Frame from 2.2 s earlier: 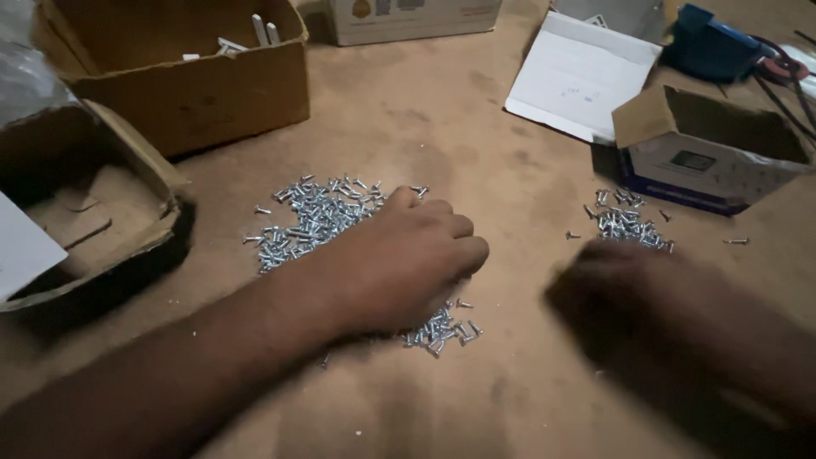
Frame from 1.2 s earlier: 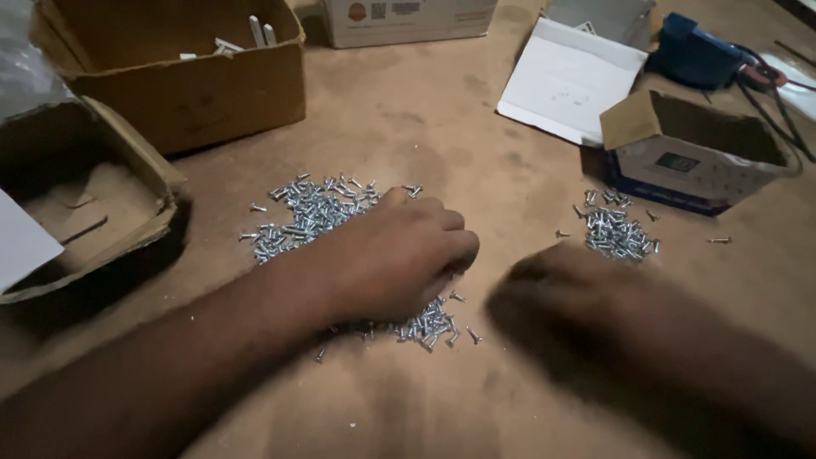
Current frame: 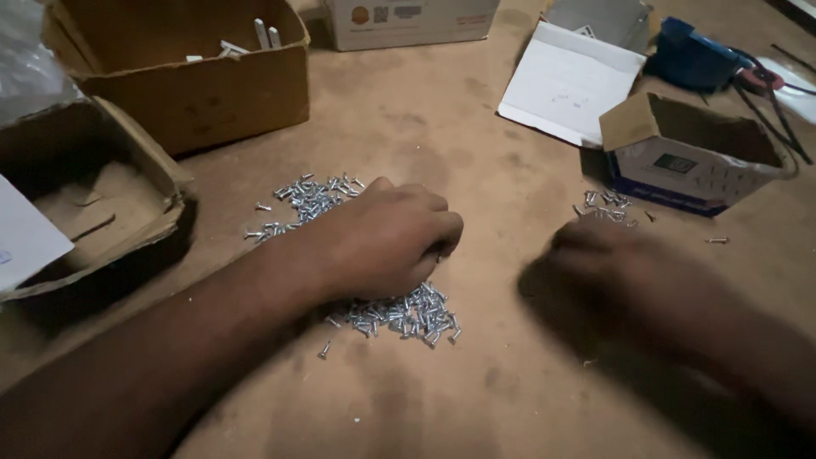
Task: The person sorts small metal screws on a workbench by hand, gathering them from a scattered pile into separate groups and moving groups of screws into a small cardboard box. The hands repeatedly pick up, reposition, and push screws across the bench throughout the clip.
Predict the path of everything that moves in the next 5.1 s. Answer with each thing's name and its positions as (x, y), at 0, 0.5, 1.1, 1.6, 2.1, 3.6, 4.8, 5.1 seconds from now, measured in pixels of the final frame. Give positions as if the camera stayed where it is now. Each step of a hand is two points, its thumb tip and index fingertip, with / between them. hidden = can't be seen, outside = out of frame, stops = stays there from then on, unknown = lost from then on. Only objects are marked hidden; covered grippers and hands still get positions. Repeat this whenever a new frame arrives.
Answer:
left hand: (434, 252)/(438, 253) (432, 250)/(437, 251) (436, 254)/(440, 251) (436, 253)/(438, 252) (431, 252)/(434, 249) (402, 229)/(408, 225) (406, 233)/(412, 223) (428, 233)/(430, 222)
right hand: (564, 300)/(534, 265) (585, 302)/(547, 267) (494, 343)/(487, 324) (474, 331)/(461, 301) (527, 333)/(495, 304) (626, 313)/(597, 295) (557, 273)/(527, 243) (534, 290)/(517, 274)

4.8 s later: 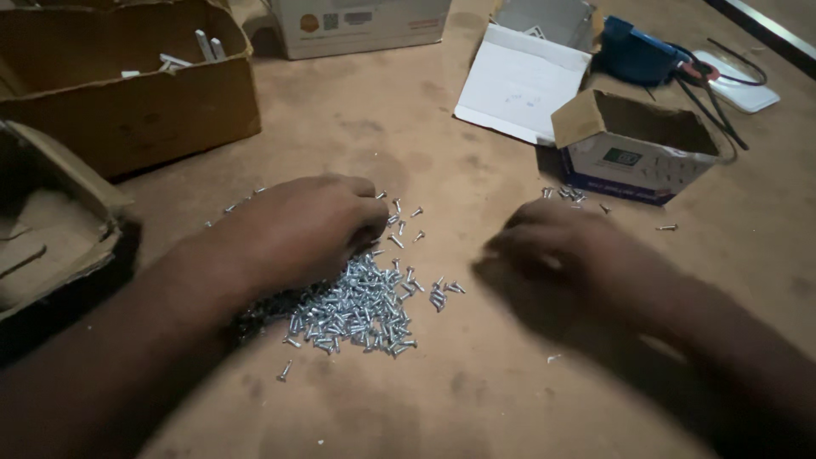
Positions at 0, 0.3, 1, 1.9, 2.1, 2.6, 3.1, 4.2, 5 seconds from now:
left hand: (364, 243)/(370, 232) (385, 242)/(387, 231) (411, 296)/(412, 285) (407, 293)/(409, 282) (405, 293)/(407, 284) (405, 290)/(406, 282) (418, 289)/(423, 283) (400, 265)/(402, 240) (440, 303)/(449, 300)
right hand: (516, 273)/(486, 245) (496, 292)/(480, 276) (513, 287)/(502, 265) (526, 306)/(504, 290) (530, 296)/(504, 275) (559, 276)/(547, 257) (455, 306)/(466, 292) (462, 385)/(426, 357) (571, 286)/(547, 259)

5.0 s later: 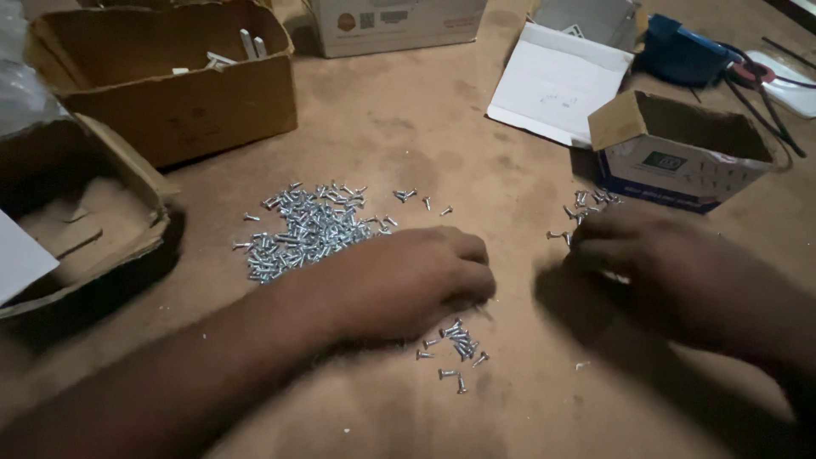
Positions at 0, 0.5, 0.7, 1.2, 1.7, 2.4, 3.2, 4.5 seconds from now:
left hand: (468, 301)/(477, 298) (415, 270)/(423, 269) (418, 274)/(422, 271) (418, 272)/(420, 272) (413, 271)/(419, 270) stops
right hand: (603, 292)/(578, 263) (574, 365)/(544, 341) (592, 320)/(566, 308) (578, 310)/(565, 288) (600, 262)/(585, 241) (508, 371)/(497, 347) (494, 337)/(472, 311) (508, 346)/(491, 321)

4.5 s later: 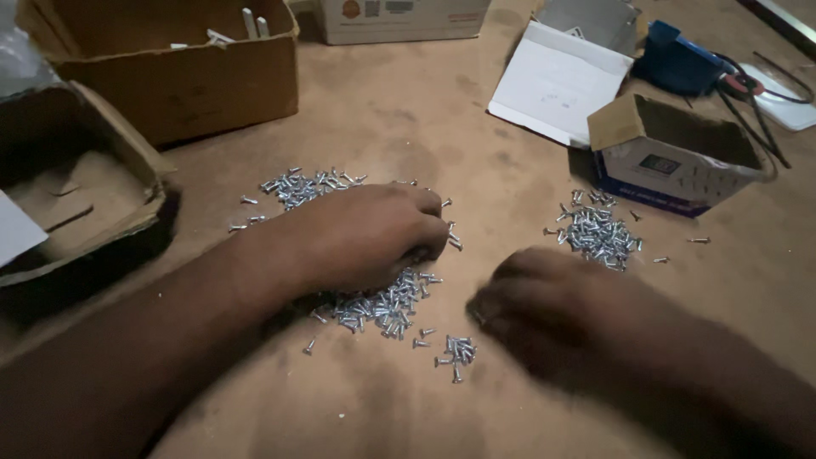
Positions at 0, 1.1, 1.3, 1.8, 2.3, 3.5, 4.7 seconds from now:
left hand: (408, 260)/(415, 261) (410, 263)/(412, 261) (414, 263)/(418, 261) (409, 259)/(416, 257) (400, 257)/(412, 254) (391, 251)/(404, 249) (429, 249)/(419, 241)
right hand: (503, 337)/(486, 312) (577, 296)/(542, 263) (517, 368)/(473, 342) (472, 380)/(458, 348) (506, 353)/(473, 318) (541, 344)/(522, 329) (618, 315)/(596, 312)

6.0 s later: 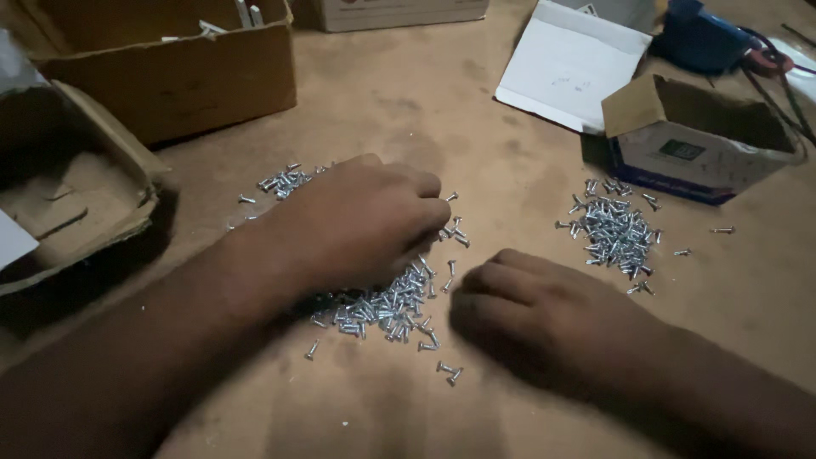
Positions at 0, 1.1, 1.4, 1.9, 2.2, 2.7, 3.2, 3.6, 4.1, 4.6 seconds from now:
small pile of silver screws: (615, 231) (615, 231) (642, 235) (647, 252) (641, 248) (612, 254) (589, 218) (606, 228) outside (766, 109)
left hand: (421, 239)/(419, 232) (483, 235)/(490, 179) (658, 204)/(592, 185) (721, 202)/(685, 199) (721, 155)/(694, 203) (682, 161)/(653, 155) (620, 138)/(592, 151) (644, 137)/(626, 148) outside outside
right hand: (487, 351)/(461, 324) (723, 250)/(716, 218) (693, 253)/(710, 235) (715, 268)/(713, 231) (690, 260)/(671, 217) (581, 272)/(611, 185) (581, 242)/(586, 223) (606, 234)/(605, 220) outside (782, 50)/(754, 69)

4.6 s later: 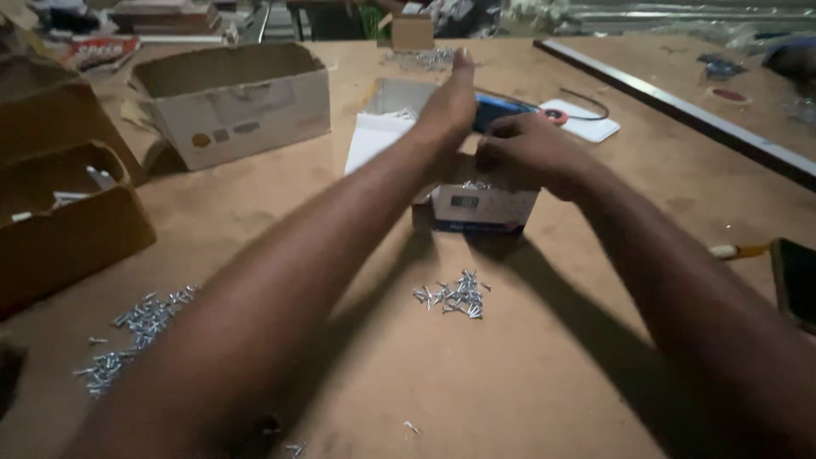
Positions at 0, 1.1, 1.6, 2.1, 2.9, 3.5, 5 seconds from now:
handful of silver screws: (456, 296) (394, 287) (404, 292) (501, 139) hidden hidden hidden
pinch of silver screws: hidden hidden hidden (456, 327) (464, 330) (393, 325) (462, 161)
left hand: (475, 12)/(490, 73) (388, 198)/(390, 221) (396, 230)/(406, 257) (482, 44)/(474, 102) (440, 323)/(428, 313) outside (323, 454)/(305, 445)
right hand: (467, 144)/(466, 155) (390, 303)/(419, 308) (408, 309)/(423, 317) (441, 87)/(464, 103) (483, 332)/(474, 298) (408, 347)/(408, 339) (494, 174)/(476, 157)

